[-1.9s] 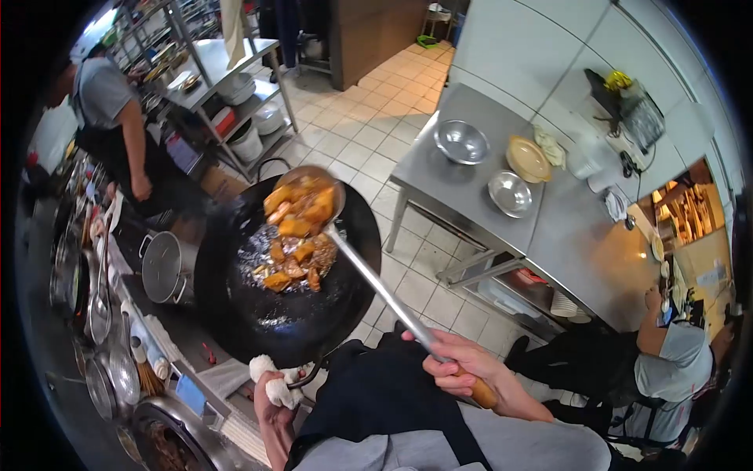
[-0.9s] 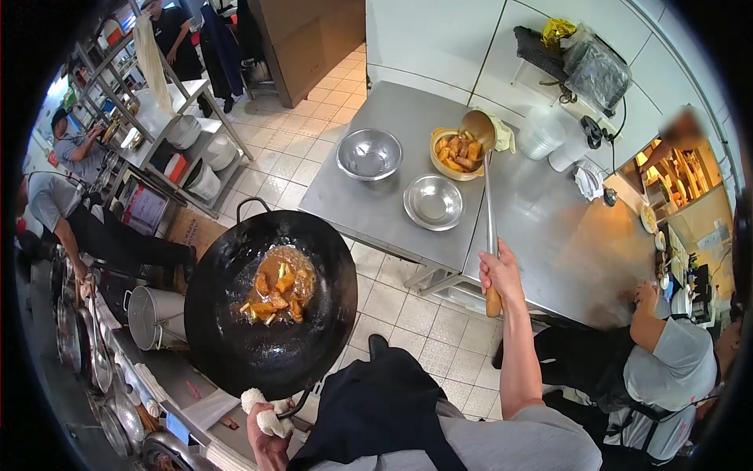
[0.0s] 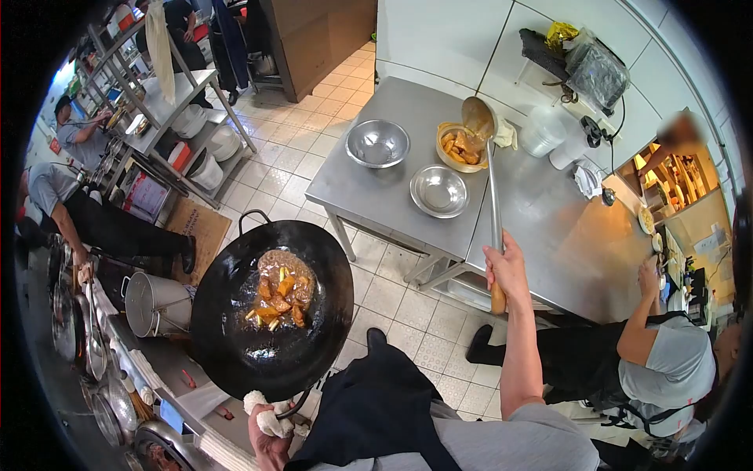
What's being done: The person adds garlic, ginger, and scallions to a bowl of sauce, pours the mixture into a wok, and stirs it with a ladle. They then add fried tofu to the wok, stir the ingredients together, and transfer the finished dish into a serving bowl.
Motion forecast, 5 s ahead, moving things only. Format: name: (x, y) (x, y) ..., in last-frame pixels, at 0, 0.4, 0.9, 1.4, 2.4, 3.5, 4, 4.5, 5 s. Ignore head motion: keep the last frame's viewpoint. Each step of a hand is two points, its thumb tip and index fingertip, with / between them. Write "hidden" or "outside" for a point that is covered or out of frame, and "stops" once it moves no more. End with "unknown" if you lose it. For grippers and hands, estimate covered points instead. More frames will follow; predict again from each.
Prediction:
black wok: (272, 310) (265, 323) (250, 340) (242, 356) (256, 382) (316, 329) (313, 327) (298, 335) (289, 346)
steel ladle with wooden handle: (494, 203) (489, 206) (375, 291) (301, 356) (281, 426) (520, 202) (523, 198) (407, 323) (326, 394)
white cloth: (267, 414) (266, 421) (266, 421) (265, 428) (275, 444) (315, 429) (319, 426) (314, 421) (314, 416)
left hand: (267, 407)/(270, 401) (267, 413)/(269, 411) (269, 415)/(272, 410) (267, 422)/(265, 416) (278, 437)/(279, 435) (316, 419)/(316, 418) (318, 417)/(319, 416) (318, 414)/(317, 408) (317, 407)/(312, 404)
right hand: (487, 249)/(491, 230) (479, 256)/(486, 236) (410, 366)/(406, 335) (343, 403)/(332, 373) (347, 446)/(331, 444) (524, 241)/(521, 226) (525, 245)/(525, 221) (452, 376)/(441, 343) (405, 422)/(381, 413)

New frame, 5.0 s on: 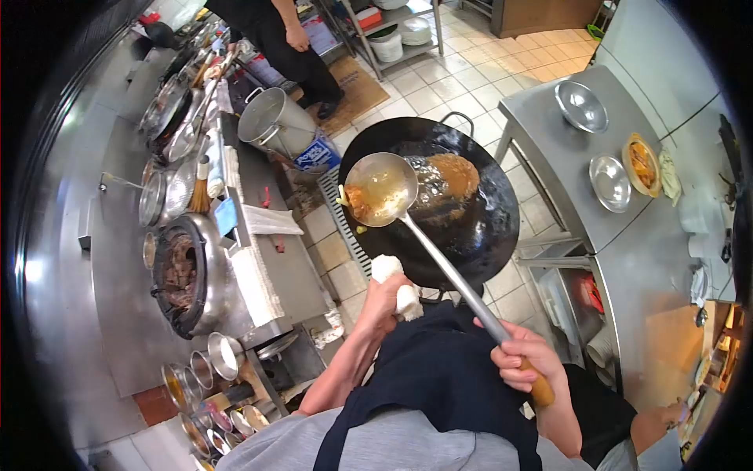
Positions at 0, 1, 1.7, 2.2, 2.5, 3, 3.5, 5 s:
steel ladle with wooden handle: (445, 266) (436, 255) (476, 249) (465, 281) (576, 291) (680, 257) (675, 246) (540, 242)
white cloth: (397, 286) (388, 291) (382, 288) (374, 295) (360, 293) (363, 297) (365, 301) (378, 298)
left hand: (407, 279)/(403, 274) (399, 287)/(396, 280) (395, 284)/(393, 276) (376, 285)/(385, 289) (370, 280)/(376, 281) (367, 281)/(377, 287) (368, 288)/(373, 290) (389, 295)/(386, 287)
right hand: (501, 344)/(477, 322) (496, 319)/(468, 304) (494, 323)/(488, 295) (502, 349)/(481, 328) (575, 353)/(564, 323) (665, 284)/(667, 268) (659, 279)/(667, 260) (539, 309)/(549, 272)

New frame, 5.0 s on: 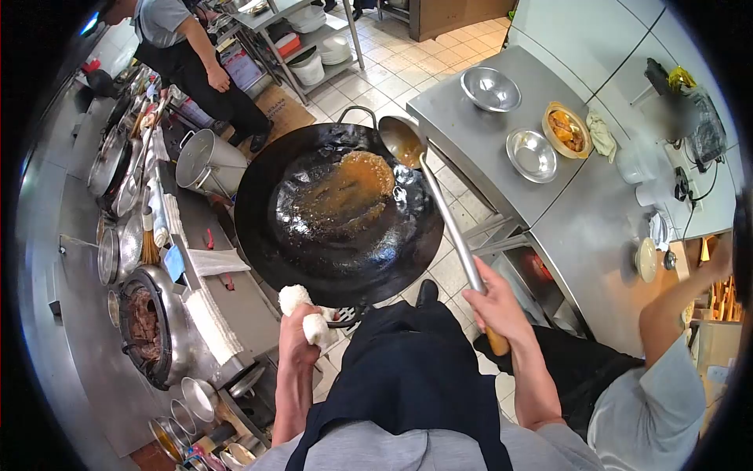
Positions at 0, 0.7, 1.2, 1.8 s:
black wok: (339, 214) (358, 222) (351, 207) (315, 232)
steel ladle with wooden handle: (453, 230) (435, 253) (602, 201) (614, 187)
white cloth: (305, 314) (304, 313) (293, 320) (277, 339)
left hand: (313, 309)/(312, 303) (310, 305)/(313, 306) (297, 307)/(302, 307) (276, 325)/(281, 328)
right hand: (467, 295)/(472, 257) (474, 326)/(454, 301) (593, 249)/(593, 225) (601, 234)/(616, 212)

